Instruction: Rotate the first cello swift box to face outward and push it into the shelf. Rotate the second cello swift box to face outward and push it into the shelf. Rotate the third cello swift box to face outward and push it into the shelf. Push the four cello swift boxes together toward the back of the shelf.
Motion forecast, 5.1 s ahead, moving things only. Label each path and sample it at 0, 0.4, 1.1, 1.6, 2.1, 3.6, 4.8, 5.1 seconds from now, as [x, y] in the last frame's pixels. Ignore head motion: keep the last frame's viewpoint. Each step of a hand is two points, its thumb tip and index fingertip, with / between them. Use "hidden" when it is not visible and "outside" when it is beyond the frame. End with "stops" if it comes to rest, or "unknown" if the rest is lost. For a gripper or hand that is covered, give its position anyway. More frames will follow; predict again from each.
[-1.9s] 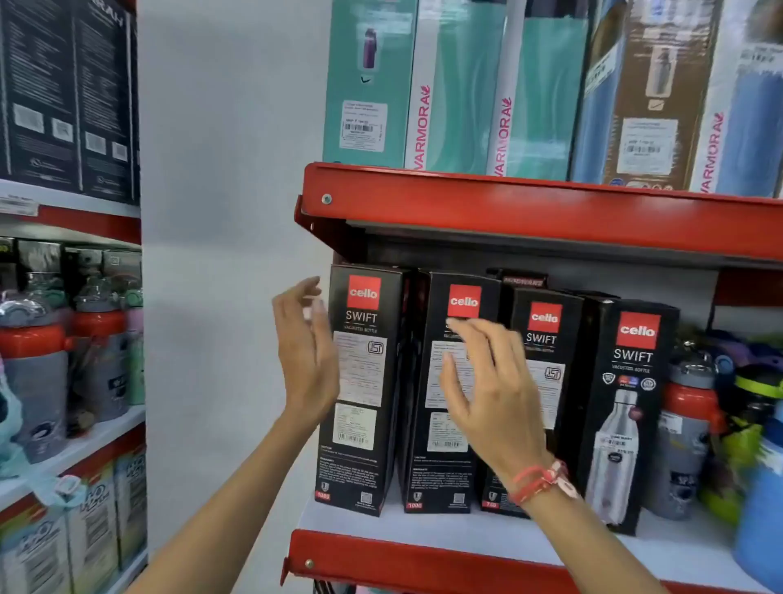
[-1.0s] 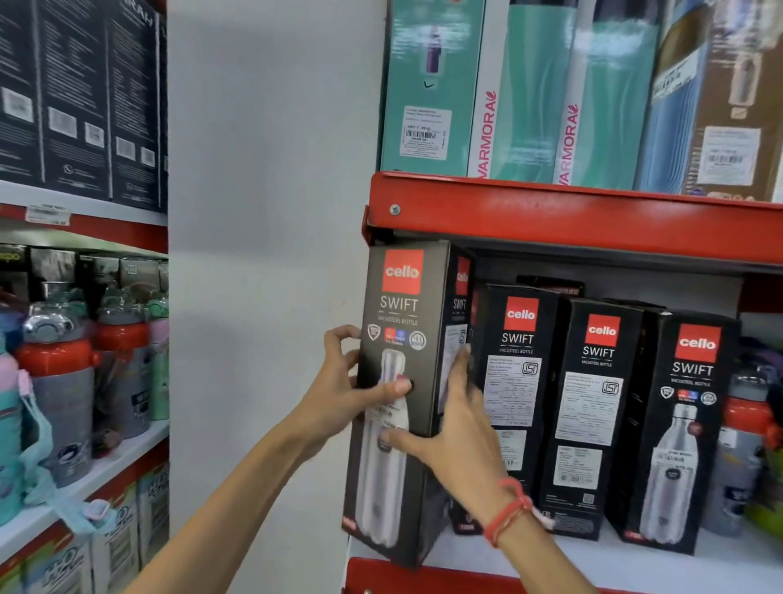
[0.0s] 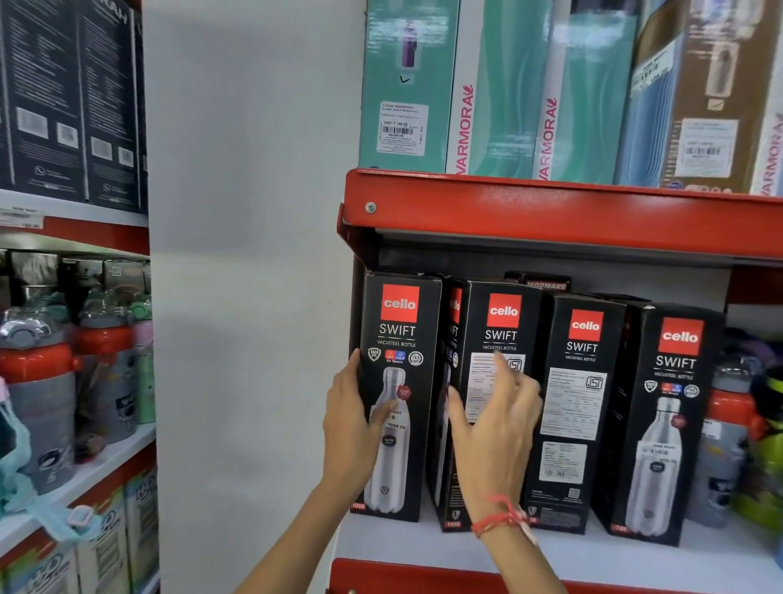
black Cello Swift bottle box: [571, 412] [571, 412] [571, 412] [571, 412] [576, 411] [593, 420] stops
left hand: [393, 398]/[358, 349] [429, 387]/[402, 344] [491, 423]/[458, 352] [477, 413]/[448, 361] [470, 419]/[443, 366] [605, 451]/[552, 370] [346, 429]/[343, 398] [337, 451]/[353, 411]
right hand: [446, 390]/[494, 356] [450, 407]/[538, 350] [519, 423]/[538, 324] [493, 395]/[530, 329] [528, 403]/[599, 370] [611, 426]/[630, 338] [411, 461]/[432, 428] [403, 477]/[435, 427]

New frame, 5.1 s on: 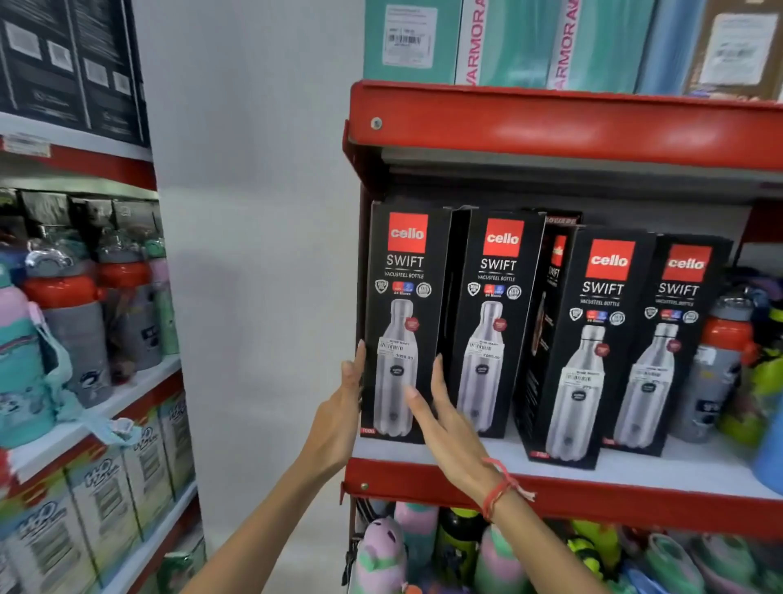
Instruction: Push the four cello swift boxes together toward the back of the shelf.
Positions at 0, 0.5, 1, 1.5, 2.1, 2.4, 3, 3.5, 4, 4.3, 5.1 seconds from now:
black Cello Swift bottle box: [492, 323] [492, 323] [492, 323] [492, 323] [487, 328] [499, 331] [507, 337] stops
black Cello Swift bottle box: [585, 345] [585, 345] [585, 345] [585, 345] [585, 345] [585, 345] [585, 345] [585, 345] [591, 350] [601, 353] [607, 354]
left hand: [348, 362]/[362, 333] [339, 406]/[358, 361] [388, 409]/[364, 359] [489, 375]/[454, 371] [493, 392]/[462, 381] [489, 393]/[453, 384] [472, 406]/[446, 395] [553, 412]/[551, 388] [595, 415]/[540, 405] [602, 445]/[540, 415] [683, 402]/[622, 393]
right hand: [408, 387]/[440, 348] [419, 431]/[450, 374] [475, 411]/[487, 372] [510, 385]/[515, 377] [513, 375]/[513, 372] [523, 384]/[519, 379] [555, 416]/[533, 403] [632, 412]/[607, 398] [649, 411]/[609, 406] [704, 435]/[608, 414] [749, 396]/[685, 394]

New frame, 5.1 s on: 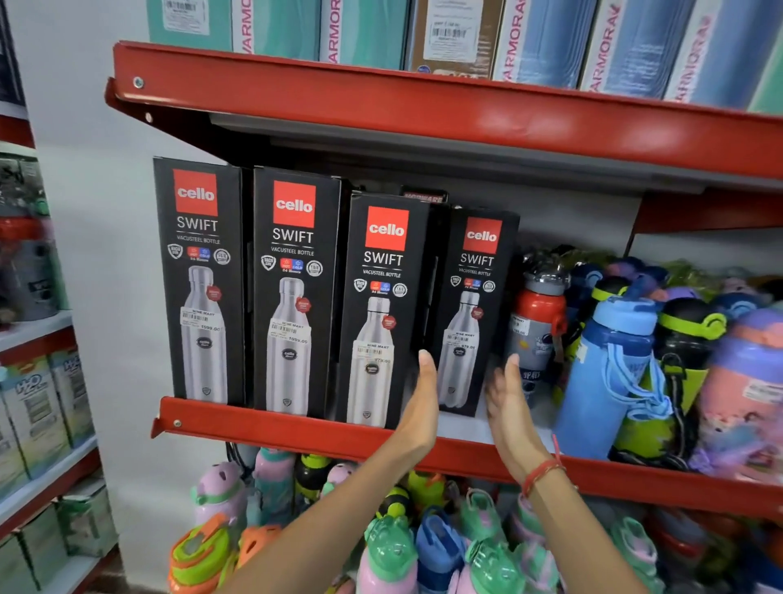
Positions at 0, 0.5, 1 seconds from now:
left hand: [429, 353]/[426, 353] [402, 368]/[411, 378] [392, 374]/[411, 385]
right hand: [511, 355]/[497, 359] [518, 374]/[488, 378] [513, 370]/[494, 378]

